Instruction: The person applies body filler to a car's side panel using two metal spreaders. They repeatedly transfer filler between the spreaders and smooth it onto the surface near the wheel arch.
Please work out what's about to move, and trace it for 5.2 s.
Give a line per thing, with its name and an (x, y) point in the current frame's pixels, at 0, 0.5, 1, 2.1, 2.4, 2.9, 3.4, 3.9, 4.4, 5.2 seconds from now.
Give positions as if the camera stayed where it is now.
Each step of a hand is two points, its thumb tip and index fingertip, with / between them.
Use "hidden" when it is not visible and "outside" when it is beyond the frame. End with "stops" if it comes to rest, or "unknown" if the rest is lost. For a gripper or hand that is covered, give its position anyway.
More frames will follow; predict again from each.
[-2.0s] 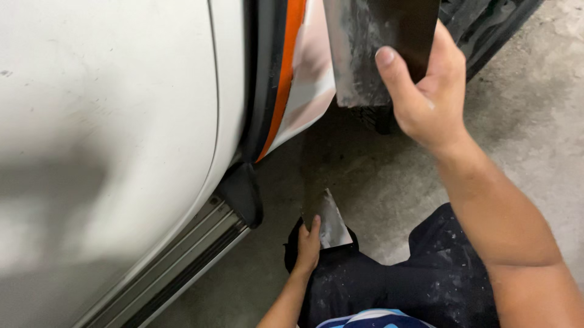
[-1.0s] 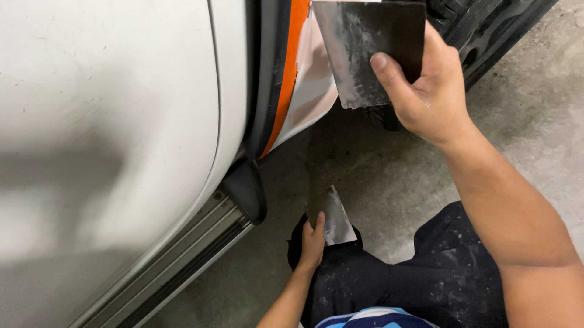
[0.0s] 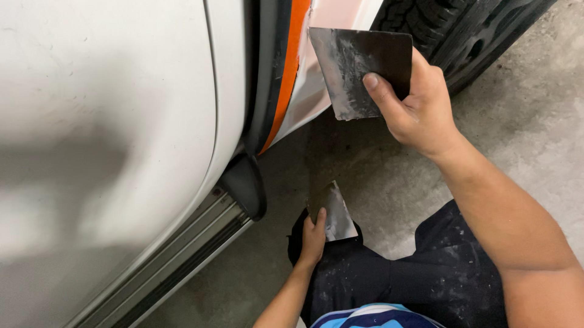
rectangular metal filler spreader: (363, 71) (352, 87) (339, 129) (424, 118) (331, 136) (325, 122) (321, 120) (312, 104) (558, 125) (427, 122)
left hand: (322, 209)/(328, 209) (322, 210)/(329, 209) (312, 208)/(320, 209) (314, 203)/(310, 207) (311, 206)/(308, 213) (315, 207)/(317, 206) (318, 212)/(315, 216) (316, 215)/(317, 217) (311, 207)/(310, 213) (313, 199)/(323, 201)
right hand: (366, 75)/(370, 61) (354, 91)/(357, 79) (353, 141)/(342, 114) (377, 139)/(360, 116) (319, 121)/(338, 87) (315, 108)/(329, 74) (313, 104)/(334, 70) (312, 84)/(335, 45) (546, 132)/(530, 110) (384, 144)/(376, 139)

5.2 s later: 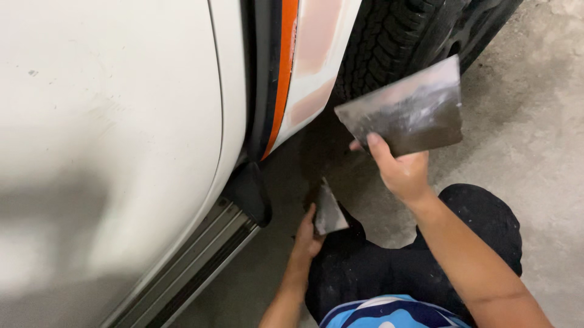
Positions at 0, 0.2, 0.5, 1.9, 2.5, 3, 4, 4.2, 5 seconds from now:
rectangular metal filler spreader: (409, 111) (394, 112) (385, 73) (395, 168) (371, 201) (425, 126) (407, 57) (396, 63) (370, 130)
rectangular metal filler spreader: (326, 208) (332, 215) (333, 217) (333, 206) (316, 184) (316, 198) (325, 216) (325, 216) (321, 214)
left hand: (313, 203)/(322, 204) (318, 211)/(322, 209) (319, 213)/(325, 207) (320, 196)/(335, 194) (298, 186)/(306, 178) (301, 198)/(300, 206) (313, 213)/(315, 209) (313, 213)/(316, 208) (314, 209)/(328, 208)
right hand: (373, 136)/(364, 133) (337, 112)/(323, 112) (325, 82)/(315, 93) (375, 184)/(367, 174) (366, 210)/(357, 189) (380, 139)/(371, 138) (344, 69)/(338, 77) (338, 78)/(335, 79) (357, 159)/(351, 153)

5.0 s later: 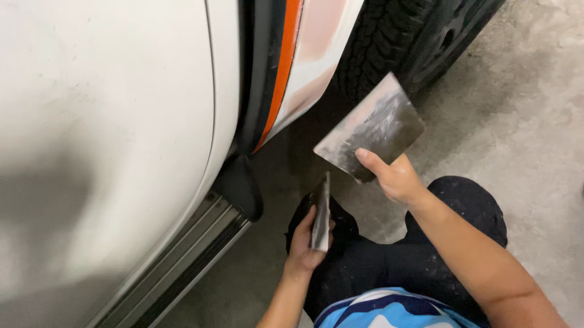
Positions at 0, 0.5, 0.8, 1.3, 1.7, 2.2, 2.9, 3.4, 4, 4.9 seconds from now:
rectangular metal filler spreader: (372, 128) (423, 79) (410, 28) (401, 27) (392, 49) (356, 94) (410, 167) (403, 201) (373, 136) (342, 95)
rectangular metal filler spreader: (320, 211) (305, 206) (308, 208) (309, 208) (309, 207) (308, 206) (312, 189) (368, 198) (309, 178) (300, 197)
left hand: (312, 206)/(327, 206) (287, 202)/(304, 198) (291, 205)/(306, 202) (292, 205)/(307, 202) (291, 205)/(305, 201) (291, 205)/(307, 200) (295, 188)/(310, 181) (362, 193)/(374, 192) (300, 181)/(294, 173) (290, 199)/(286, 192)
right hand: (360, 157)/(353, 151) (372, 107)/(368, 104) (356, 50)/(358, 64) (350, 46)/(351, 57) (340, 72)/(340, 74) (324, 116)/(325, 113) (398, 186)/(397, 180) (396, 216)/(401, 212) (372, 140)/(376, 119) (334, 105)/(349, 77)

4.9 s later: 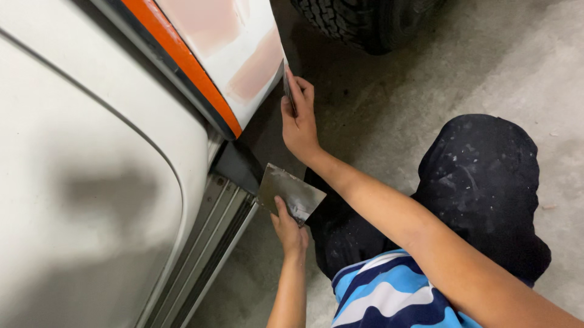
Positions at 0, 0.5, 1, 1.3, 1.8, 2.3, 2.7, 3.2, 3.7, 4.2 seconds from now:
rectangular metal filler spreader: (288, 89) (300, 104) (381, 153) (460, 159) (499, 99) (454, 101) (447, 95) (430, 116) (431, 107) (443, 94)
rectangular metal filler spreader: (289, 194) (288, 195) (347, 162) (394, 134) (458, 113) (396, 42) (434, 46) (412, 46) (402, 36) (401, 33)
left hand: (275, 200)/(278, 190) (274, 200)/(278, 187) (332, 162)/(342, 157) (375, 133)/(394, 128) (453, 103)/(469, 95) (390, 68)/(401, 51) (424, 69)/(430, 78) (402, 62)/(416, 62) (394, 53)/(410, 58) (402, 53)/(413, 57)
right hand: (285, 101)/(287, 70) (301, 112)/(300, 85) (387, 171)/(389, 144) (448, 177)/(475, 141) (484, 110)/(492, 83) (462, 126)/(456, 99) (454, 114)/(448, 82) (445, 130)/(433, 92) (454, 123)/(436, 80) (452, 117)/(439, 84)

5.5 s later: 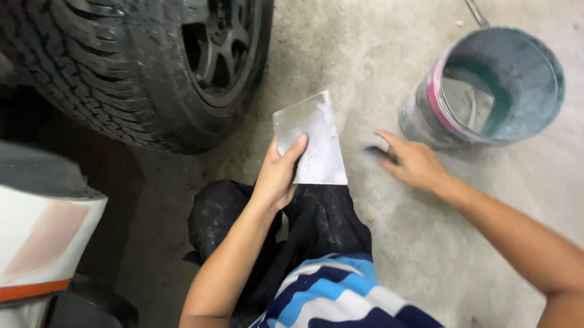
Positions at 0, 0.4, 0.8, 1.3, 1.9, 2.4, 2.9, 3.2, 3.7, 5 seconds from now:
rectangular metal filler spreader: (380, 153) (395, 113) (410, 123) (398, 135) (374, 134) (384, 128) (386, 146) (394, 138) (422, 110) (420, 140)
rectangular metal filler spreader: (311, 141) (318, 156) (336, 139) (363, 139) (318, 115) (323, 127) (322, 126) (321, 128) (323, 129) (328, 128)
left hand: (302, 139)/(302, 127) (313, 150)/(311, 145) (319, 132)/(336, 130) (352, 135)/(361, 127) (305, 117)/(318, 112) (309, 121)/(320, 120) (306, 120)/(321, 120) (305, 121)/(319, 120) (306, 122)/(320, 121) (309, 121)/(325, 122)
right hand: (380, 162)/(372, 131) (398, 123)/(390, 105) (411, 142)/(425, 112) (370, 144)/(385, 118) (371, 140)/(368, 117) (387, 148)/(384, 129) (391, 164)/(386, 136) (393, 155)/(398, 117) (421, 130)/(434, 96) (409, 155)/(412, 125)

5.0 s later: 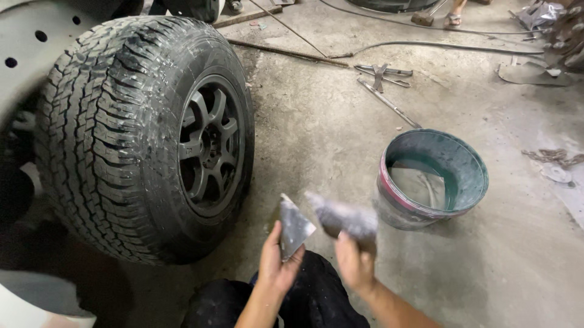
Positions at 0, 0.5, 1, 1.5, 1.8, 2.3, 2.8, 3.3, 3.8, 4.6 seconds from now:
rectangular metal filler spreader: (347, 221) (327, 219) (324, 222) (326, 230) (328, 227) (326, 226) (318, 226) (315, 221) (347, 206) (340, 218)
rectangular metal filler spreader: (293, 226) (298, 225) (292, 223) (288, 222) (286, 223) (289, 221) (292, 223) (298, 232) (301, 250) (332, 268)
left hand: (278, 222)/(290, 222) (284, 221)/(297, 219) (279, 220)/(292, 218) (277, 219)/(289, 219) (275, 219)/(287, 217) (278, 219)/(288, 216) (282, 219)/(290, 214) (292, 225)/(299, 219) (287, 239)/(297, 242) (324, 256)/(329, 253)
right hand: (343, 233)/(338, 211) (330, 233)/(322, 214) (327, 239)/(324, 218) (324, 241)/(317, 219) (326, 239)/(321, 216) (324, 237)/(318, 219) (320, 239)/(309, 226) (307, 232)/(310, 211) (353, 207)/(351, 189) (347, 194)/(325, 200)

